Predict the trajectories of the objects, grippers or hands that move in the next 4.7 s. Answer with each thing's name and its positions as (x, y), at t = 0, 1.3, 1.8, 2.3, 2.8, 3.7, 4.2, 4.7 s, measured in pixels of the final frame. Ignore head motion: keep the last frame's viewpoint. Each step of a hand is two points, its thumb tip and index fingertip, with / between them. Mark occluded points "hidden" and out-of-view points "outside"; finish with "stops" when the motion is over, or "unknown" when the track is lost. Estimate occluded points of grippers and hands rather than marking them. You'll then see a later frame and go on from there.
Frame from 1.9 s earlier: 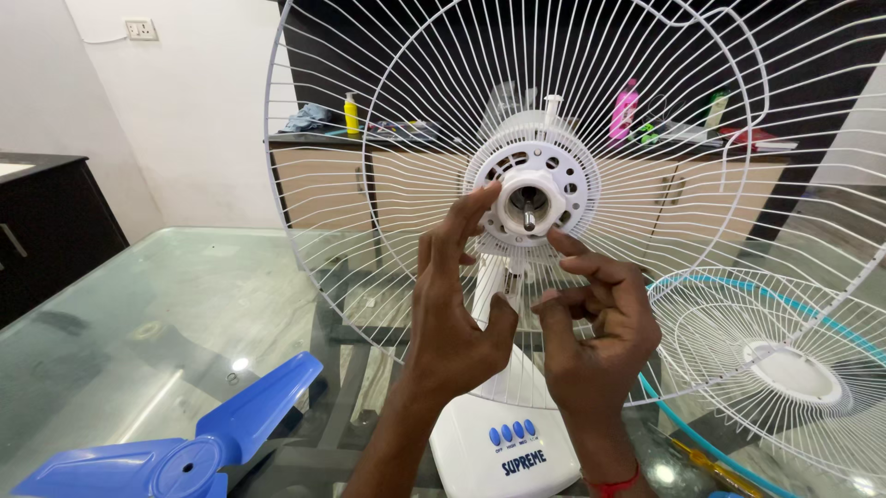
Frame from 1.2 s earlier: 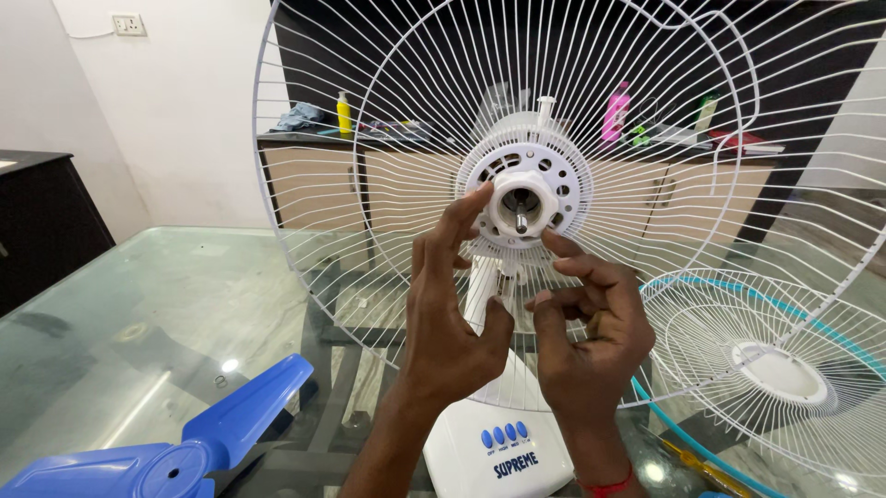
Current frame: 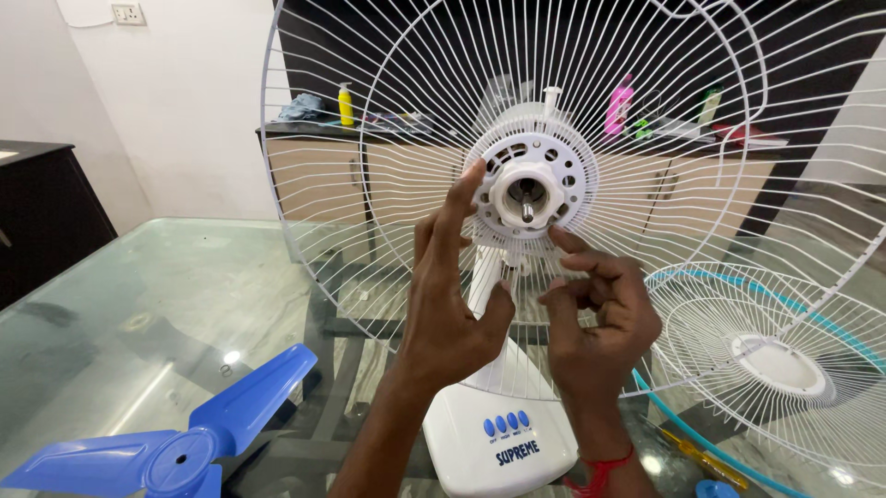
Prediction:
left hand: (492, 293)/(464, 177) (504, 292)/(478, 191) (509, 301)/(490, 191) (507, 299)/(472, 186) (498, 286)/(462, 192) (495, 292)/(471, 193) (496, 293)/(472, 187) (498, 296)/(468, 185)

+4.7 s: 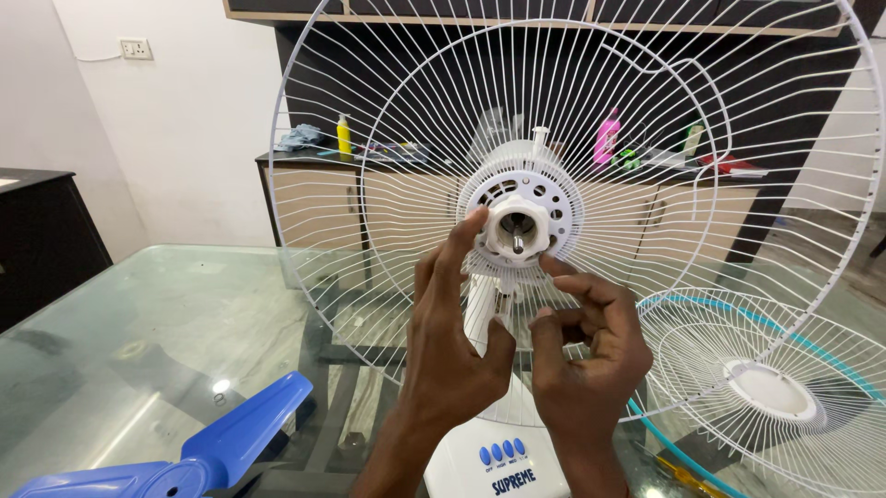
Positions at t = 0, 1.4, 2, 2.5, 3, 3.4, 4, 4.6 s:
right hand: (540, 313)/(564, 279) (538, 321)/(560, 268) (556, 323)/(566, 264) (545, 327)/(557, 262) (552, 312)/(560, 265) (557, 307)/(564, 268) (559, 305)/(565, 270) (551, 312)/(561, 268)

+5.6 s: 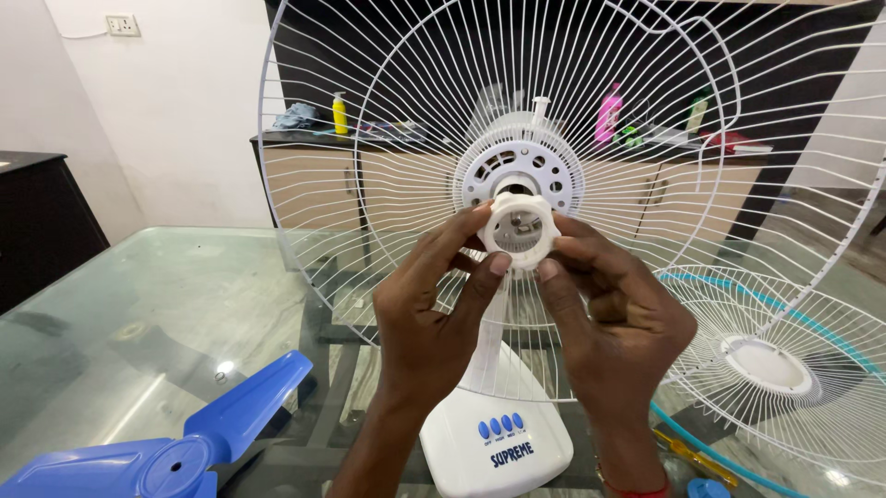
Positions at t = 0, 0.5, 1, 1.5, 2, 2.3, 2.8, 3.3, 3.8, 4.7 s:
white plastic ring nut: (519, 231) (499, 299) (478, 398) (508, 421) (664, 492) outside outside outside outside hidden
white wire rear fan grille with open hub: (518, 190) (518, 190) (518, 190) (518, 190) (518, 190) (518, 190) (518, 190) (518, 190) (524, 211) (525, 216)
left hand: (507, 265)/(486, 211) (517, 350)/(486, 242) (482, 435)/(486, 344) (498, 426)/(498, 358) (508, 410)/(510, 350) (502, 420)/(503, 355) (522, 435)/(513, 344) (526, 442)/(513, 342) (496, 373)/(486, 294) (295, 244)/(322, 232)
right hand: (548, 264)/(565, 236) (553, 323)/(567, 284) (521, 425)/(521, 327) (518, 462)/(486, 373) outside/(649, 452) outside outside outside/(758, 467) (680, 325)/(782, 286) (707, 301)/(733, 290)

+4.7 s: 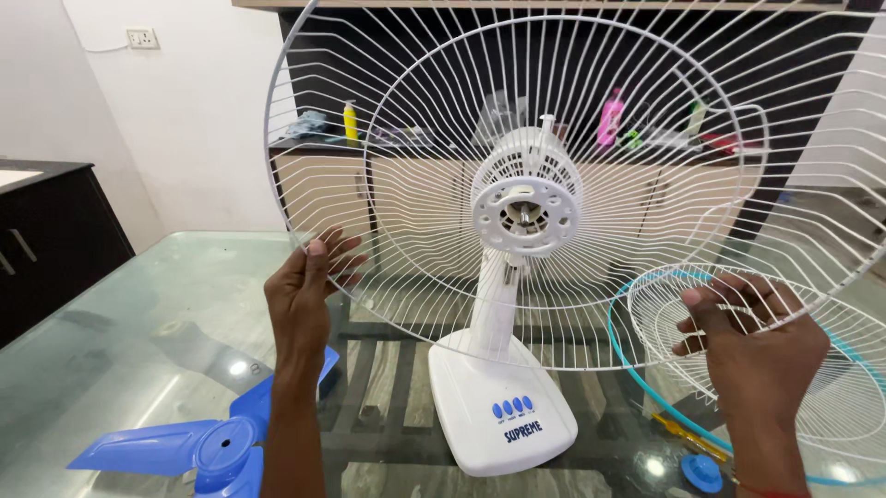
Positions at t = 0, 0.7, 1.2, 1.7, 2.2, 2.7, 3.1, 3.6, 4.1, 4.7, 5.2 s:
white wire rear fan grille with open hub: (525, 217) (508, 199) (401, 235) (348, 265) (386, 251) (420, 244) (334, 283) (268, 333) (264, 300) (303, 281) (308, 304)
blue three-blade fan propeller: (224, 444) (224, 444) (224, 444) (224, 444) (224, 444) (224, 444) (224, 444) (224, 444) (224, 444) (208, 434) (21, 486)
left hand: (316, 243)/(339, 232) (210, 227)/(262, 219) (106, 255)/(185, 263) (28, 290)/(127, 303) (25, 280)/(150, 284) (21, 279)/(161, 279) outside/(69, 313) outside/(24, 385) outside/(31, 414) (221, 443)/(180, 425) (39, 487)/outside
right hand: (690, 292)/(714, 282) (742, 307)/(753, 286) (611, 331)/(607, 288) (550, 361)/(525, 304) (610, 327)/(587, 284) (660, 297)/(629, 265) (560, 322)/(523, 295) (483, 351)/(461, 321) (417, 331)/(402, 318) (414, 329)/(407, 322) (398, 343)/(396, 347)

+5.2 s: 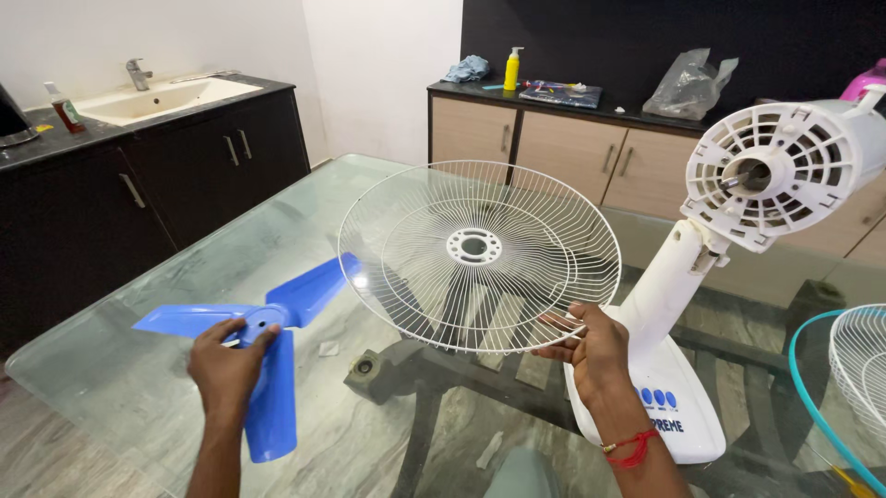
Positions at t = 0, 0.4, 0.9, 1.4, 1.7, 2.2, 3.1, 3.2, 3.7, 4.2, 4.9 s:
white plastic ring nut: hidden hidden hidden hidden hidden hidden outside outside outside (780, 436) (436, 304)
white wire rear fan grille with open hub: (473, 246) (432, 283) (414, 299) stops
blue three-blade fan propeller: (262, 325) (215, 306) (227, 303) (209, 315) (221, 311) (261, 299) (278, 309) (282, 309) (284, 310) (294, 303) (288, 301)
left hand: (274, 330)/(240, 322) (230, 311)/(193, 307) (242, 308)/(207, 306) (228, 318)/(190, 319) (237, 314)/(200, 315) (282, 308)/(241, 305) (292, 321)/(259, 318) (295, 324)/(263, 320) (290, 328)/(265, 321) (304, 320)/(281, 310) (301, 317)/(275, 304)
right hand: (577, 307)/(568, 310) (533, 328)/(523, 333) (512, 331)/(500, 343) (517, 332)/(522, 338) (529, 321)/(534, 309) (607, 298)/(608, 289) (862, 496)/outside outside outside (738, 446)/(752, 403) (422, 323)/(430, 288)

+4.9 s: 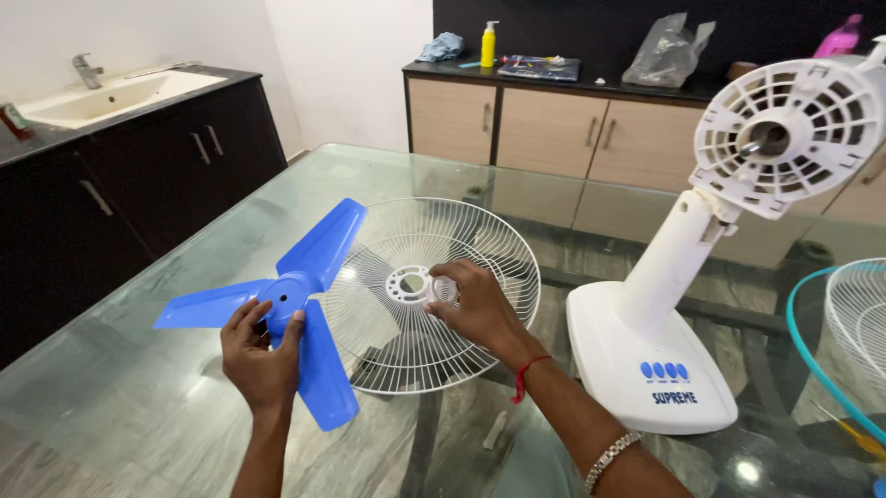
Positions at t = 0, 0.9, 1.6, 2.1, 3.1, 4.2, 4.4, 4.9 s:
white plastic ring nut: (443, 290) (416, 282) (450, 290) (450, 290) hidden hidden hidden hidden
blue three-blade fan propeller: (284, 297) (306, 301) (346, 287) (403, 272) (413, 273) (442, 277) stops
small blue blade cap: outside outside outside outside outside (732, 340) (686, 323) (637, 319)
left hand: (299, 313)/(270, 302) (319, 321)/(293, 306) (353, 306)/(327, 295) (406, 290)/(387, 277) (417, 290)/(396, 265) (624, 314)/(611, 287) (666, 349)/(667, 292) (663, 365)/(678, 307)
right hand: (427, 311)/(433, 274) (410, 300)/(414, 263) (655, 347)/(658, 331) (768, 386)/(778, 372) outside (751, 354)/(751, 320) (705, 341)/(703, 310) (660, 332)/(659, 309)

